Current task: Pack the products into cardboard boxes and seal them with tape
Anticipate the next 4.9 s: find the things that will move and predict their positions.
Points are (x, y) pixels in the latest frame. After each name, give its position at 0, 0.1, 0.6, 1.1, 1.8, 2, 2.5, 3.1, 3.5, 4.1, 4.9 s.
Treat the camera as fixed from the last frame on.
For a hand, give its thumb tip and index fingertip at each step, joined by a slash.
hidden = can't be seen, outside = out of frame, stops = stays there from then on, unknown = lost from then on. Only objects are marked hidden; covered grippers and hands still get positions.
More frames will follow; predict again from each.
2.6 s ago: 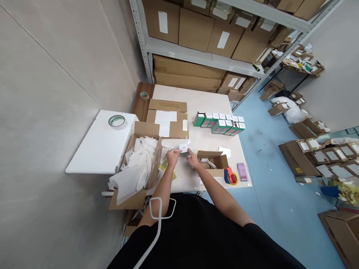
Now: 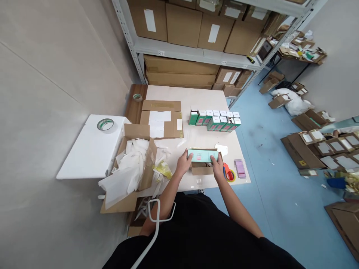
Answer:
green product carton with white top: (203, 155) (208, 158) (211, 158) (214, 159) (213, 160) (211, 160) (205, 161) (188, 167) (169, 186) (165, 189) (167, 185)
small brown cardboard box: (203, 165) (203, 165) (203, 165) (203, 165) (208, 161) (207, 161) (203, 162) (186, 164) (170, 181) (168, 184) (167, 180)
white packing sheet: (118, 185) (118, 185) (118, 185) (118, 185) (118, 185) (118, 185) (118, 185) (118, 185) (118, 185) (116, 188) (121, 177)
left hand: (192, 154)/(188, 149) (197, 154)/(193, 149) (204, 157)/(202, 159) (209, 158)/(208, 160) (209, 162)/(206, 160) (205, 166)/(202, 156) (199, 171)/(195, 169) (188, 180)/(187, 182) (172, 201)/(173, 203) (168, 204)/(169, 206) (168, 201)/(170, 203)
right hand: (212, 156)/(215, 149) (218, 158)/(221, 151) (226, 159)/(226, 151) (223, 163)/(221, 156) (222, 161)/(219, 154) (221, 161)/(218, 154) (217, 167)/(216, 160) (197, 164)/(193, 156) (151, 180)/(146, 185) (142, 179)/(136, 183) (150, 169)/(140, 170)

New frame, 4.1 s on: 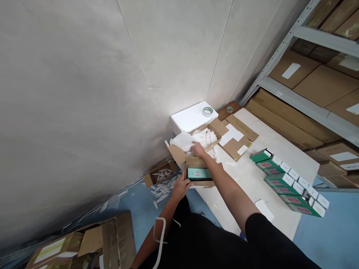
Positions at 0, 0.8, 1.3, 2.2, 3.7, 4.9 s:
green product carton with white top: (199, 173) (203, 173) (223, 177) (230, 183) hidden hidden
small brown cardboard box: (200, 173) (203, 171) (222, 175) (240, 185) (240, 189) (238, 189)
white packing sheet: (183, 141) (195, 138) (246, 161) (238, 180) (244, 189) hidden
left hand: (192, 184)/(191, 186) (195, 182)/(193, 184) (214, 185)/(211, 186) (229, 187)/(225, 187) (219, 185)/(229, 178) (228, 183)/(234, 180)
right hand: (194, 152)/(189, 151) (208, 151)/(202, 145) (261, 185)/(257, 177) (241, 189)/(245, 182) (254, 208)/(263, 209) (245, 202)/(255, 205)

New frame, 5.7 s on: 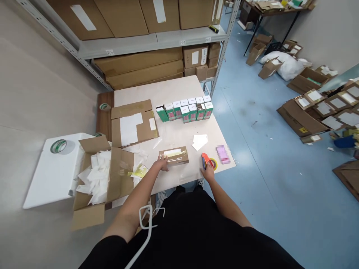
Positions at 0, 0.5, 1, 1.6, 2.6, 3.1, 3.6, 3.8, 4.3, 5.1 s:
orange and blue tape dispenser: (209, 161) (202, 153) (175, 158) (172, 161) (172, 159) (166, 159) (164, 158) (165, 159) (170, 158) (196, 152)
left hand: (169, 172)/(167, 157) (171, 173)/(168, 157) (168, 169)/(168, 158) (169, 155)/(169, 154) (154, 155)/(158, 155) (156, 159)/(159, 159) unknown
right hand: (201, 168)/(205, 163) (199, 158)/(202, 157) (175, 165)/(175, 159) (174, 166)/(175, 160) (175, 159)/(179, 155) (169, 160)/(175, 156) (166, 160)/(175, 155) (166, 160)/(175, 155) (171, 159)/(178, 154) (197, 154)/(203, 150)

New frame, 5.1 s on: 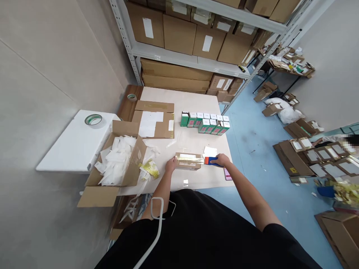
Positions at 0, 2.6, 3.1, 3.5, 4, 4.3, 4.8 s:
small brown cardboard box: (188, 161) hidden hidden (191, 160) (174, 160) (175, 162) (187, 163)
orange and blue tape dispenser: (211, 161) (191, 157) (208, 161) (211, 163) (183, 160) (176, 159) (187, 161)
right hand: (211, 162)/(216, 161) (192, 161)/(197, 156) (208, 162)/(213, 161) (210, 163)/(215, 164) (183, 161)/(189, 161) (175, 161)/(181, 159) (187, 162)/(193, 161)

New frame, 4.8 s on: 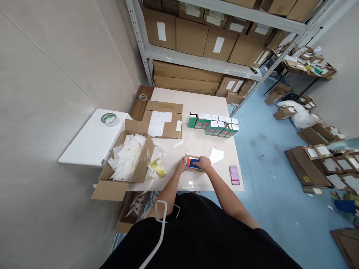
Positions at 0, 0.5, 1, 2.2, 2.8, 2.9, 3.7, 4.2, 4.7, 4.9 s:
small brown cardboard box: (193, 164) (196, 163) (197, 164) (180, 161) (186, 160) (189, 161) (186, 159) (179, 158) (187, 158) (189, 157)
orange and blue tape dispenser: (193, 162) (208, 164) (222, 166) (183, 156) (202, 158) (209, 161) (207, 161) (196, 157) (211, 168) (216, 167)
left hand: (186, 157)/(187, 158) (186, 158)/(187, 159) (186, 158)/(186, 159) (172, 152)/(173, 150) (178, 154)/(178, 152) (180, 154)/(180, 152) (178, 151)/(180, 152) (167, 150)/(171, 151) (179, 151)/(180, 151) (180, 151)/(181, 151)
right hand: (193, 163)/(199, 162) (207, 164)/(212, 164) (222, 166)/(227, 167) (183, 159)/(189, 154) (203, 158)/(209, 158) (207, 160)/(213, 160) (208, 160)/(212, 163) (196, 157)/(201, 159) (211, 168)/(213, 168) (218, 172)/(218, 172)

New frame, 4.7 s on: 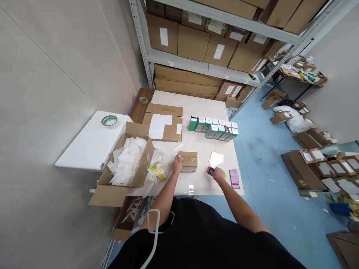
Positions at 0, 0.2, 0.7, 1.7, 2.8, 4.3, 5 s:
small brown cardboard box: (188, 161) (190, 160) (190, 161) (197, 151) (196, 158) stops
orange and blue tape dispenser: (211, 171) (217, 170) (219, 178) stops
white paper labels: (216, 159) (216, 159) (216, 159) (216, 159) (216, 157) (231, 159) (238, 161)
left hand: (180, 154)/(181, 154) (181, 154)/(182, 153) (182, 156)/(179, 152) (200, 161)/(199, 153) (196, 173)/(196, 163) (228, 160)/(229, 153) (235, 158)/(231, 158)
right hand: (212, 171)/(214, 171) (219, 175)/(219, 175) (199, 160)/(197, 160) (214, 165)/(217, 158) (221, 159)/(220, 159) (240, 161)/(237, 162) (254, 164)/(251, 166)

